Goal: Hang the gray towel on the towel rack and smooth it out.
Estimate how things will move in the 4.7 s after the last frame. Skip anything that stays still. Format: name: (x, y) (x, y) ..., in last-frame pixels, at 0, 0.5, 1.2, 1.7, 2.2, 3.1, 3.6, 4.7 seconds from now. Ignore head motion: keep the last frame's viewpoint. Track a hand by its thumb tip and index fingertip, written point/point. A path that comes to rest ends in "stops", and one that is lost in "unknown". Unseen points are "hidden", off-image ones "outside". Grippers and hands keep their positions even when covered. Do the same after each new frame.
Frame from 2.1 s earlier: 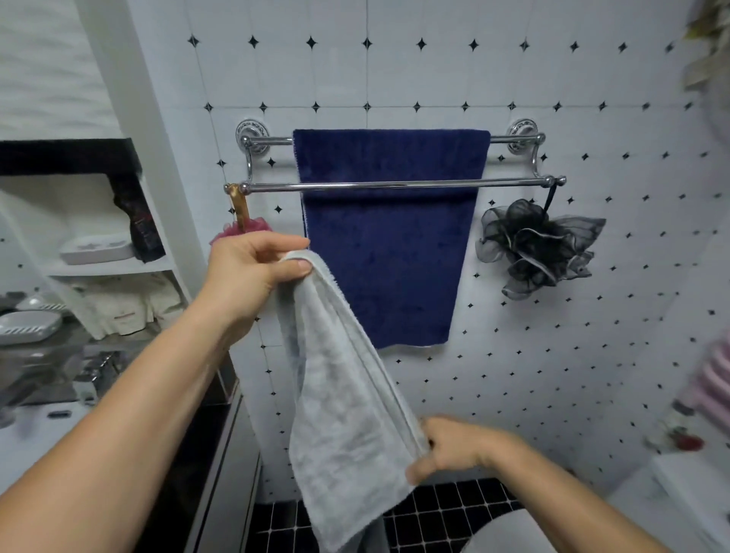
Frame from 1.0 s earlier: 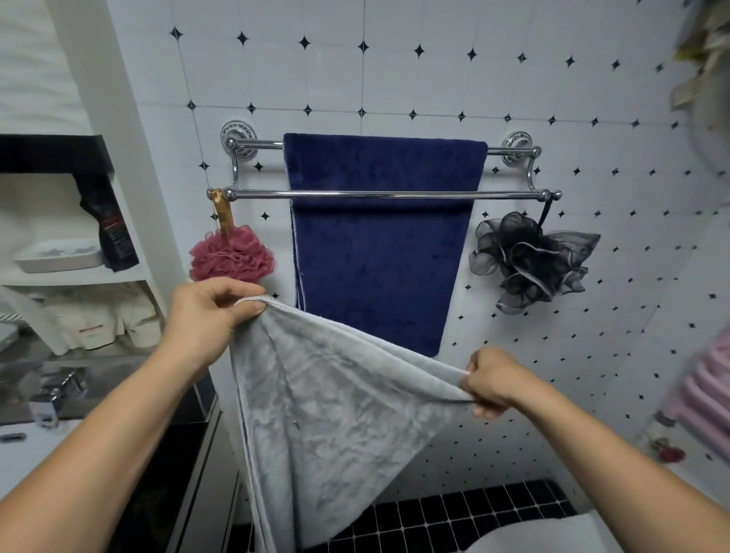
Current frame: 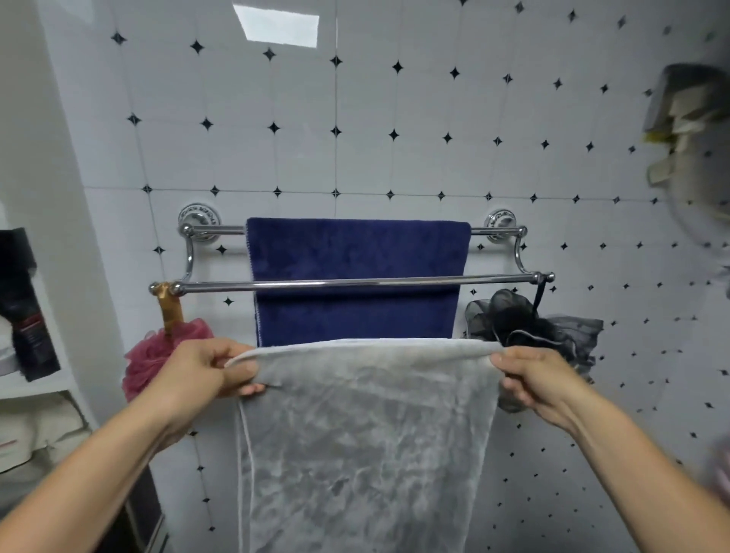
gray towel: (365, 468) (375, 377) (372, 367) (372, 375) (370, 389) (366, 370) (367, 381) (366, 376)
left hand: (253, 368)/(262, 364) (262, 296)/(269, 284) (281, 275)/(261, 273) (276, 268)/(276, 292) (286, 440)/(284, 470) (274, 316)/(270, 308) (271, 398)/(279, 388) (261, 281)/(260, 285)
right hand: (487, 363)/(487, 360) (452, 282)/(451, 271) (455, 266)/(459, 275) (461, 271)/(455, 292) (461, 429)/(455, 460) (470, 293)/(483, 286) (474, 360)/(486, 352) (339, 271)/(339, 272)

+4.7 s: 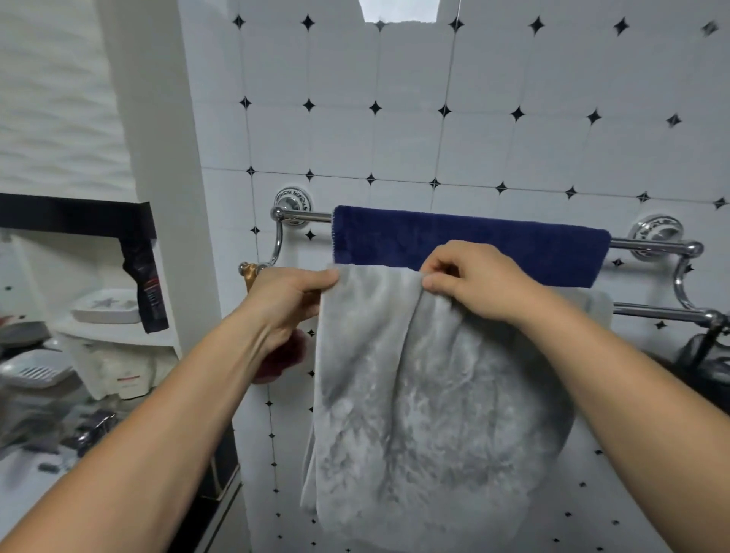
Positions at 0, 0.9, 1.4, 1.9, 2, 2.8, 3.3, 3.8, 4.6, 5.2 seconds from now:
gray towel: (439, 405) (431, 396) (448, 394) (447, 401) (449, 396) (453, 408) (441, 402) (441, 399) (448, 396) (453, 392)
left hand: (338, 277)/(338, 280) (327, 272)/(323, 283) (322, 264)/(314, 279) (340, 318)/(333, 329) (339, 319)/(333, 335) (337, 260)/(340, 267) (330, 281)/(330, 295) (339, 276)/(344, 290) (353, 292)/(347, 294) (340, 283)/(339, 290)
right hand: (425, 277)/(424, 278) (595, 326)/(618, 328) (605, 371)/(607, 370) (537, 447)/(523, 412) (547, 445)/(534, 420) (557, 462)/(565, 461) (471, 278)/(468, 285) (552, 260)/(555, 268) (582, 349)/(600, 352) (604, 324)/(611, 339)

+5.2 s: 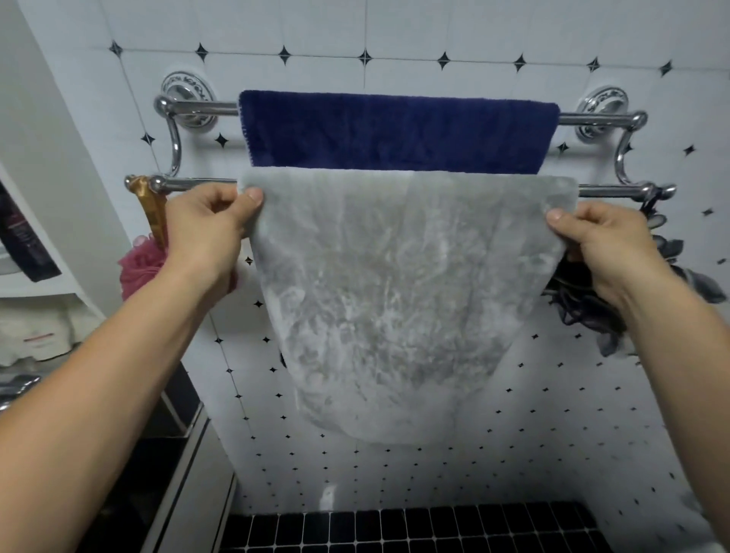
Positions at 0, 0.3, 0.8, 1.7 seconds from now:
left hand: (259, 190)/(260, 198) (279, 232)/(258, 222) (276, 204)/(271, 205) (283, 232)/(266, 223)
right hand: (547, 208)/(554, 222) (513, 260)/(516, 255) (548, 190)/(537, 210) (488, 287)/(492, 269)

